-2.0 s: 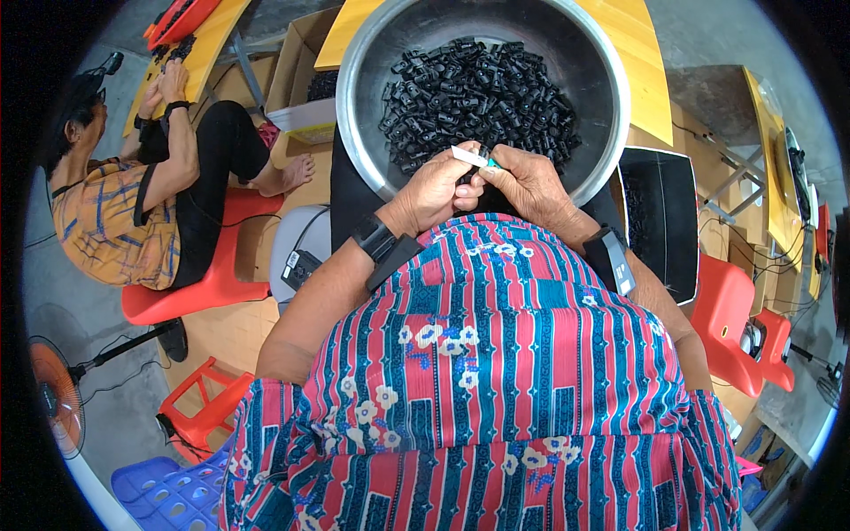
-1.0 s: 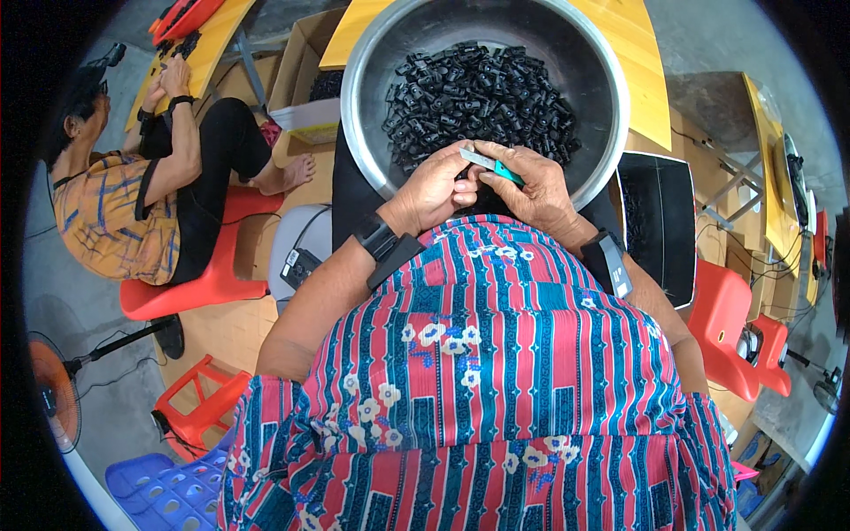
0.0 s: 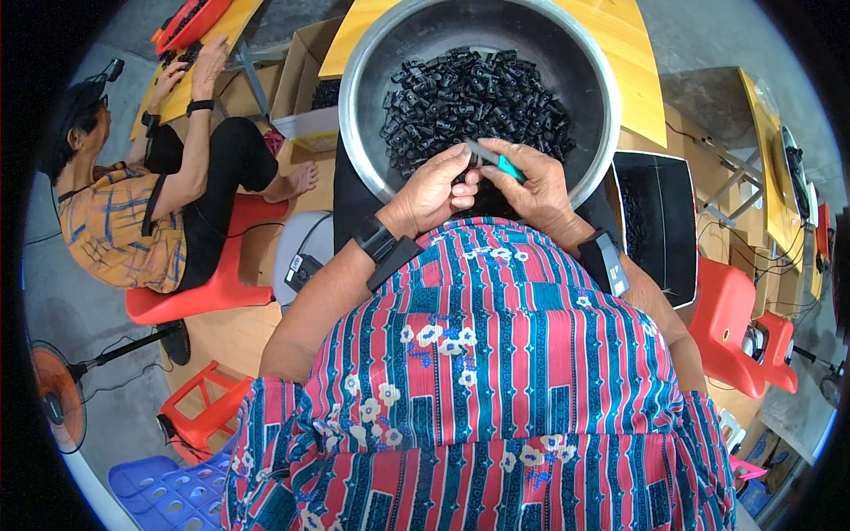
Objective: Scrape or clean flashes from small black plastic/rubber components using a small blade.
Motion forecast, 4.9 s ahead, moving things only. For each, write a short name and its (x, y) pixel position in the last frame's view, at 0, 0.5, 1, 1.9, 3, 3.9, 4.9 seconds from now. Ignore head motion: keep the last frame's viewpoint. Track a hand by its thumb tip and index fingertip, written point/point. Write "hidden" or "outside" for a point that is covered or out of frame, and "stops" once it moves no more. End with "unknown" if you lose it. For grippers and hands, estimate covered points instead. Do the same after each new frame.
small knife with green handle: (499, 161) (535, 137) (532, 137) (517, 150) (513, 155) (507, 152) (488, 168)
small black plastic component: hidden hidden (467, 190) (485, 159) (488, 165) (476, 162) (478, 160)
left hand: (465, 152)/(476, 157) (457, 145)/(468, 153) (477, 206)/(473, 199) (471, 153)/(482, 162) (473, 160)/(485, 164) (469, 156)/(480, 163) (472, 158)/(474, 161)
right hand: (487, 171)/(486, 141) (514, 147)/(512, 128) (513, 147)/(510, 129) (495, 173)/(493, 143) (488, 179)/(492, 149) (494, 170)/(498, 162) (487, 175)/(493, 175)

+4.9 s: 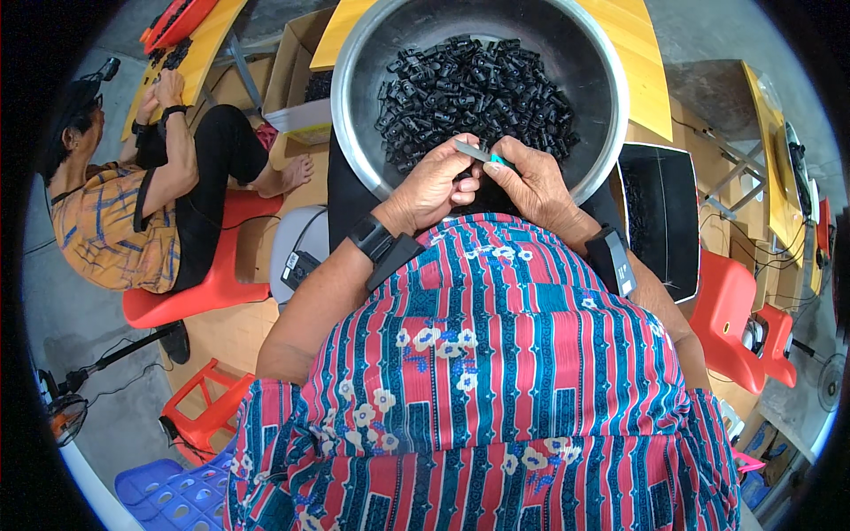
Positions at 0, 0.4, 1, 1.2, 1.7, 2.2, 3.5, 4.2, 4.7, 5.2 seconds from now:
small knife with green handle: (490, 158) (488, 159) (488, 157) (488, 157) (486, 160) (486, 157) (486, 161) (496, 159) (492, 161) (510, 149)
right hand: (490, 166)/(495, 165) (486, 170)/(496, 169) (489, 165)/(493, 169) (489, 165)/(495, 169) (486, 167)/(494, 170) (487, 165)/(492, 171) (486, 169)/(497, 174) (488, 168)/(482, 140) (485, 170)/(480, 142) (496, 161)/(490, 137)

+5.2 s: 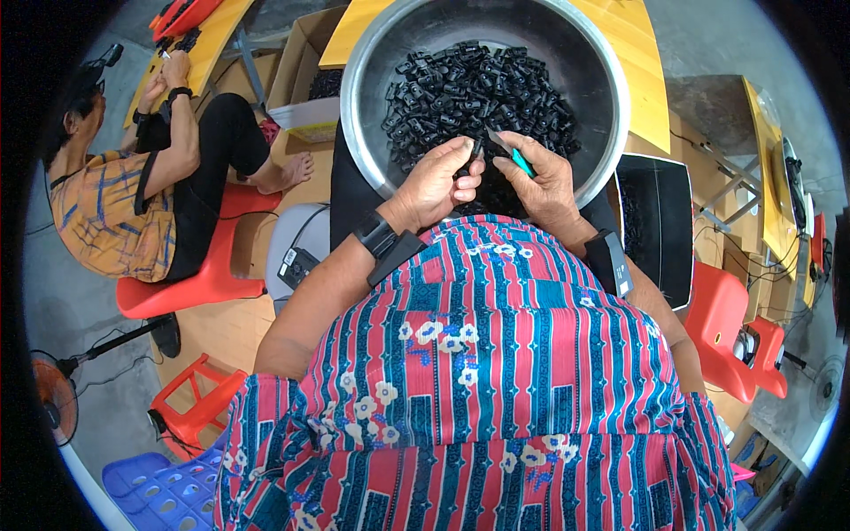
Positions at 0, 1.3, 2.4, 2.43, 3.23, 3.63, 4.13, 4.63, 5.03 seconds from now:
small knife with green handle: (513, 153) (490, 162) (490, 161) (490, 161) (490, 160) (506, 141) (491, 162) (495, 156) (499, 160)
right hand: (499, 165)/(493, 141) (488, 174)/(500, 172) (490, 168)/(498, 175) (490, 168)/(498, 175) (491, 166)/(497, 174) (510, 153)/(508, 165) (491, 167)/(500, 175) (496, 164)/(502, 169) (490, 173)/(487, 142)

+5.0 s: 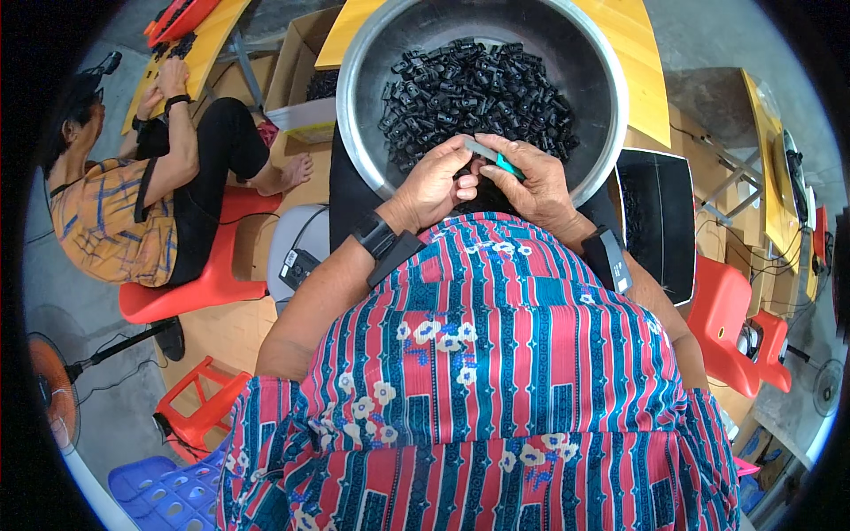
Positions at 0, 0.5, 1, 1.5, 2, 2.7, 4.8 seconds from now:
small knife with green handle: (497, 158) (488, 164) (504, 153) (510, 142) (506, 140) (495, 137) (528, 126)
left hand: (468, 142)/(480, 150) (468, 150)/(472, 150) (465, 146)/(476, 144) (481, 154)/(493, 162) (482, 151)/(490, 179) (463, 140)/(472, 162) (454, 180)/(462, 163)
right hand: (488, 171)/(485, 140) (484, 175)/(479, 143) (492, 165)/(490, 137) (498, 155)/(490, 150) (496, 152)/(498, 159) (486, 146)/(490, 158) (515, 138)/(509, 146)

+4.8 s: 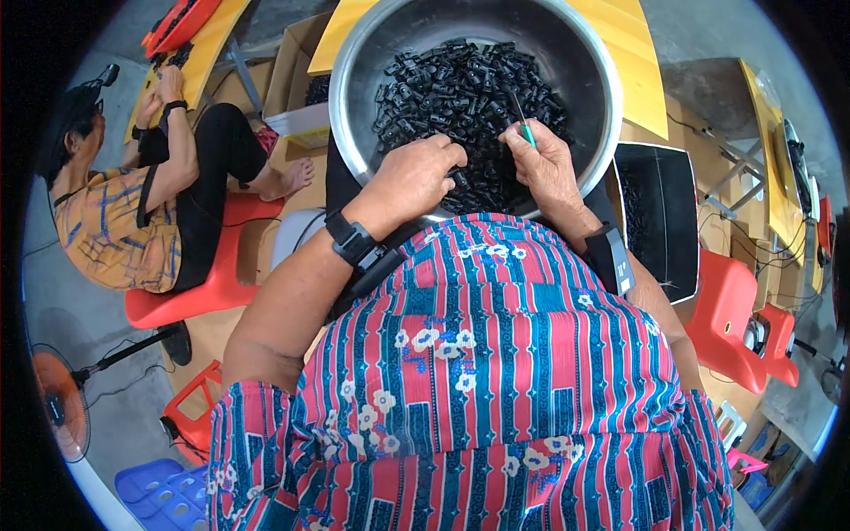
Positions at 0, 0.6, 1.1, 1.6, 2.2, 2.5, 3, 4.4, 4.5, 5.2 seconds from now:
small knife with green handle: (523, 125) (522, 128) (519, 129) (515, 136) (510, 141) (506, 147) (504, 149) (486, 157) stops
small black plastic component: hidden hidden (465, 172) (481, 147) (487, 153) (485, 159) (486, 161) (478, 150) stops
left hand: (451, 181)/(458, 164) (464, 191)/(477, 178) (467, 181)/(475, 167) (475, 156)/(476, 147) (476, 151)/(477, 153) (475, 146)/(484, 168) (477, 154)/(484, 163) (470, 148)/(473, 153) (470, 148)/(473, 154) (471, 150)/(481, 154)
right hand: (510, 138)/(505, 145) (508, 143)/(504, 148) (506, 143)/(502, 147) (497, 157)/(493, 146) (496, 159)/(492, 153) (491, 167)/(489, 155) (485, 175)/(484, 147) (486, 165)/(496, 167) stops

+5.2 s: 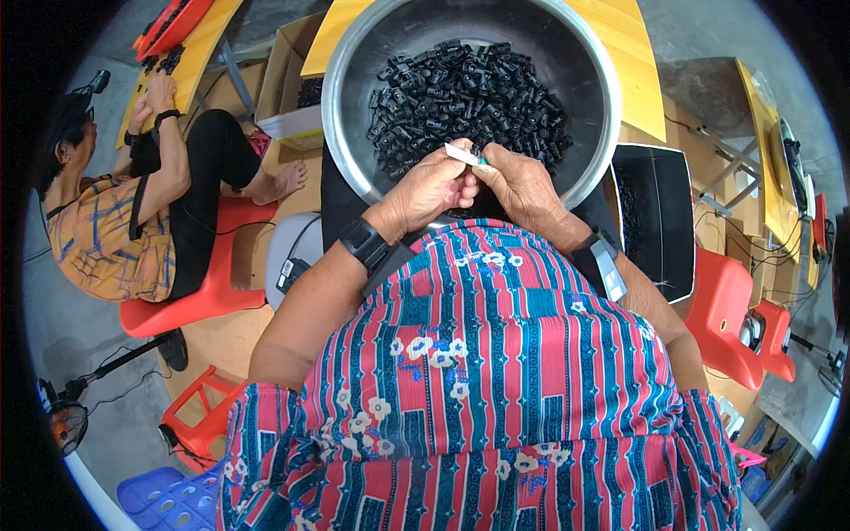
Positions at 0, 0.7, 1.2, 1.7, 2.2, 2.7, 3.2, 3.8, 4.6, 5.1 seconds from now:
small knife with green handle: (478, 161) (478, 162) (480, 161) (481, 156) (512, 145) (484, 166) (483, 169) (481, 161) stops
right hand: (480, 166)/(490, 170) (482, 166)/(490, 172) (481, 167)/(489, 173) (480, 162)/(490, 169) (498, 154)/(496, 142) (478, 175)/(471, 142) (480, 179)/(473, 145) (480, 169)/(491, 169) stops

